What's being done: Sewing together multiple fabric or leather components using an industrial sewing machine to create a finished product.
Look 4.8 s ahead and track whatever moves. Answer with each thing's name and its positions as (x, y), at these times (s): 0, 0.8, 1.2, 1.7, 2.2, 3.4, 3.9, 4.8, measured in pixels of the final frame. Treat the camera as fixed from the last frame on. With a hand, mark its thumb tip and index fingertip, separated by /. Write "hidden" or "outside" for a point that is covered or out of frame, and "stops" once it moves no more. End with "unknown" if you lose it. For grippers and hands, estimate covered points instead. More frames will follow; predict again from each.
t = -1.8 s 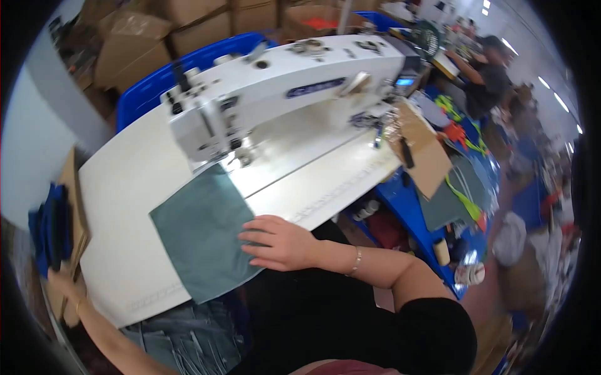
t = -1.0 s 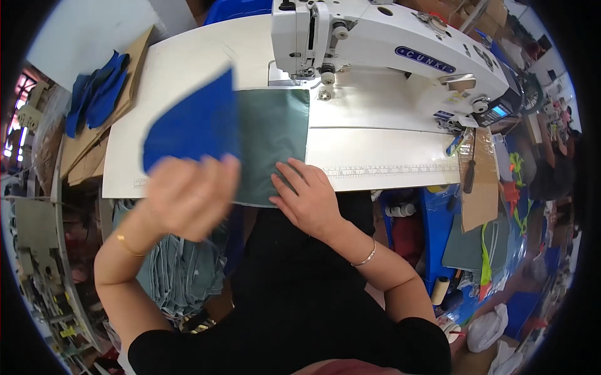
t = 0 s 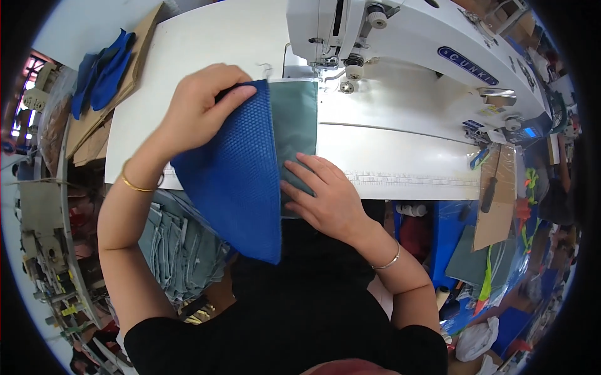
blue mesh fabric piece: (235, 173) (259, 167) (260, 166) (262, 167) (261, 153) stops
grey-green fabric panel with pale backing: hidden hidden hidden hidden hidden (141, 235) (94, 244) (238, 165)
left hand: (252, 94)/(248, 91) (292, 97)/(287, 95) (294, 96)/(289, 93) (296, 97)/(291, 92) (219, 73)/(218, 63) (151, 268)/(139, 254) (83, 305)/(83, 302) (288, 105)/(291, 95)
right hand: (291, 206)/(286, 185) (293, 215)/(288, 204) (311, 196)/(309, 187) (299, 144)/(301, 113) (312, 128)/(311, 102) (316, 120)/(313, 98) (313, 124)/(311, 101) (305, 134)/(304, 121)

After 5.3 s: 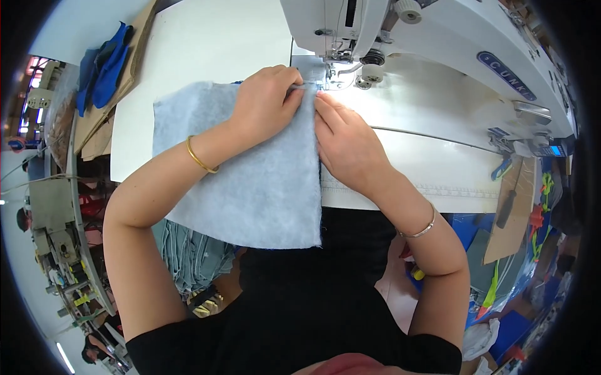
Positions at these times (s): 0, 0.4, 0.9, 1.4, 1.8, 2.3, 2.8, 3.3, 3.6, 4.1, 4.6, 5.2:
blue mesh fabric piece: hidden hidden hidden hidden hidden hidden hidden (290, 245) (290, 248) (297, 248) (310, 248) (312, 244)
grey-green fabric panel with pale backing: (244, 171) (245, 171) (247, 172) (249, 172) (248, 171) (248, 170) (249, 168) (250, 165) (251, 167) (262, 162) (262, 161) (265, 154)
left hand: (298, 90)/(294, 86) (299, 92)/(292, 89) (302, 92)/(297, 88) (304, 90)/(299, 85) (305, 90)/(300, 86) (306, 81)/(298, 73) (306, 84)/(294, 88) (309, 82)/(297, 83) (309, 82)/(298, 84) (321, 80)/(312, 82) (315, 80)/(312, 78) (318, 74)/(316, 72)
right hand: (320, 136)/(316, 114) (322, 137)/(318, 114) (323, 136)/(321, 114) (324, 134)/(320, 107) (324, 136)/(320, 108) (325, 135)/(320, 110) (328, 134)/(322, 111) (326, 189)/(311, 162) (324, 144)/(314, 124) (341, 125)/(339, 115) (341, 121)/(341, 115) (345, 117)/(341, 109)

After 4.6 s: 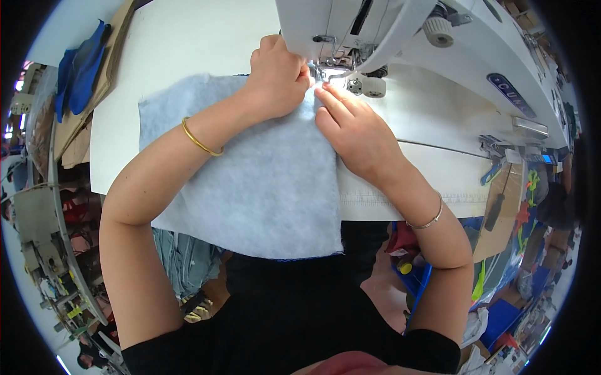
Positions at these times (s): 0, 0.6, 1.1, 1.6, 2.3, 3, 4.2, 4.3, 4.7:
blue mesh fabric piece: (300, 260) (302, 259) (300, 253) (302, 232) (304, 198) (318, 176) (304, 232) (293, 234) (303, 231)
grey-green fabric panel with pale backing: (246, 169) (249, 162) (245, 166) (245, 153) (248, 142) (252, 148) (238, 148) (236, 150) (235, 143)
left hand: (301, 81)/(298, 79) (305, 75)/(303, 72) (303, 73)/(302, 59) (299, 231)/(306, 221) (270, 217)/(285, 216) (280, 221)/(302, 214) (300, 186)/(322, 163) (300, 168)/(319, 139) (300, 171)/(321, 138)
right hand: (330, 126)/(330, 120) (333, 121)/(330, 113) (331, 123)/(323, 107) (343, 142)/(333, 115) (319, 223)/(316, 216) (318, 224)/(317, 216) (323, 221)/(322, 218) stops

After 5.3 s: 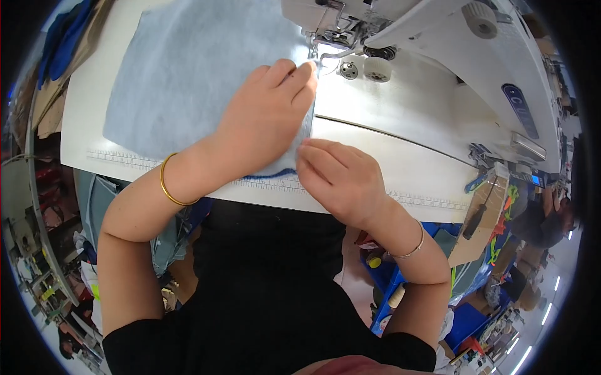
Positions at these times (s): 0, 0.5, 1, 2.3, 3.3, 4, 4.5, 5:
blue mesh fabric piece: (272, 175) (288, 135) (308, 115) (305, 114) (302, 109) (305, 102) (307, 105) hidden
grey-green fabric panel with pale backing: (207, 80) (207, 54) (214, 41) (229, 50) (225, 49) (228, 48) (226, 46) (223, 48)
left hand: (285, 109)/(313, 79) (285, 100)/(307, 81) (292, 116)/(298, 103) (282, 121)/(298, 105) (290, 106)/(295, 101) (283, 118)/(297, 105) (289, 118)/(299, 105) (291, 118)/(300, 110)
right hand: (307, 174)/(307, 167) (312, 138)/(315, 135) (328, 124)/(328, 113) (319, 128)/(311, 122) (320, 130)/(322, 127) (313, 127)/(307, 122) (316, 123)/(325, 125) (321, 124)/(326, 125)

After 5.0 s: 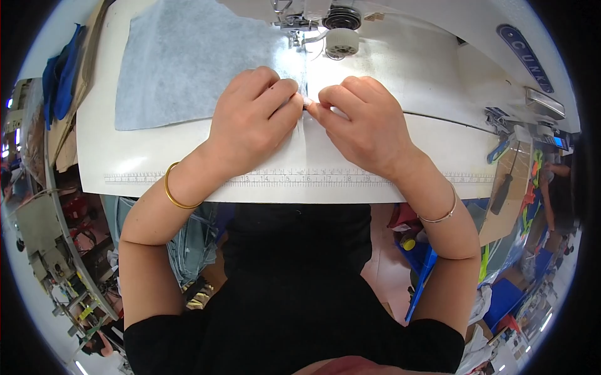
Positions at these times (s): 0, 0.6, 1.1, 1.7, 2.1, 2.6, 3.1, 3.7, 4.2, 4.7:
grey-green fabric panel: hidden hidden hidden hidden hidden (221, 64) (241, 194) (343, 139) (419, 100) (421, 102)
blue mesh fabric piece: hidden hidden hidden hidden hidden (237, 46) (246, 133) (359, 149) (361, 159) (358, 162)
grey-green fabric panel with pale backing: (205, 58) (200, 58) (190, 55) (179, 44) (174, 39) (190, 28) (166, 218) (217, 150) (209, 157) (205, 165)
left hand: (288, 111)/(294, 101) (282, 116)/(295, 101) (285, 96)/(296, 86) (286, 62)/(291, 52) (273, 54)/(292, 39) (157, 50)/(175, 31) (128, 171)/(155, 150) (150, 92)/(158, 80) (130, 167)/(139, 152) (290, 127)/(300, 89)
right hand: (320, 111)/(325, 112) (326, 119)/(316, 105) (326, 97)/(313, 87) (334, 73)/(310, 56) (330, 70)/(320, 59) (291, 114)/(316, 68) (230, 158)/(233, 130) (376, 107)/(384, 70) (340, 128)/(335, 87) (325, 123)/(319, 80)

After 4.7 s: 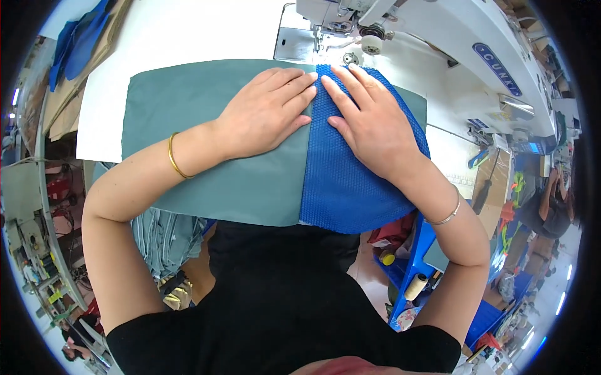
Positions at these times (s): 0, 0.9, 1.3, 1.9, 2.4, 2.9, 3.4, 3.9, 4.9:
grey-green fabric panel: (415, 108) (417, 94) (418, 90) (415, 92) (419, 94) (420, 88) (418, 83) (416, 55) hidden
blue mesh fabric piece: (359, 155) (363, 137) (362, 137) (359, 141) (372, 137) (370, 131) (369, 120) (375, 102) (368, 90)
grey-green fabric panel with pale backing: (218, 142) (223, 125) (225, 124) (226, 130) (221, 124) (221, 118) (223, 107) (228, 83) (227, 58)
left hand: (302, 119)/(317, 86) (310, 101)/(317, 64) (311, 98)/(316, 61) (307, 98)/(312, 62) (273, 182)/(314, 148) (285, 169)/(309, 140) (287, 172)/(310, 139) (294, 141)/(315, 110) (302, 94)/(321, 71)
right hand: (333, 120)/(333, 82) (338, 103)/(338, 66) (341, 101)/(339, 64) (341, 97)/(337, 59) (320, 198)/(318, 172) (318, 200)/(316, 175) (323, 200)/(319, 178) (329, 166)/(326, 145) (359, 57)/(344, 47)

